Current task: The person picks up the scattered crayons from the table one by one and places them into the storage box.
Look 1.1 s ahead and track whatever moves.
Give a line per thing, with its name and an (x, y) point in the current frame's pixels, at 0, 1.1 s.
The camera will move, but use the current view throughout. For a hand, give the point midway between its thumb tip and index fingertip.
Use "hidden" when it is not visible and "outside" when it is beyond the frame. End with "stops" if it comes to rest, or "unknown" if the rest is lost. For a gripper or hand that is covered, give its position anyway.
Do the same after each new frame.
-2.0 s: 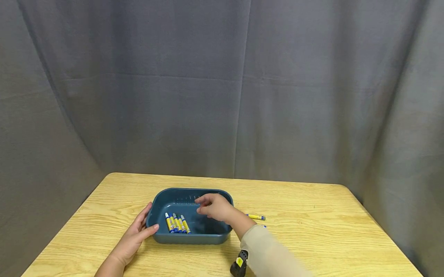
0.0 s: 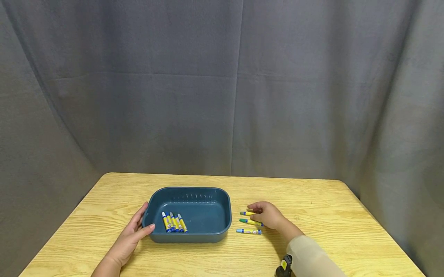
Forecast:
yellow-wrapped crayon with dark gray tip: (250, 213) (247, 196)
right hand: (249, 209) (244, 191)

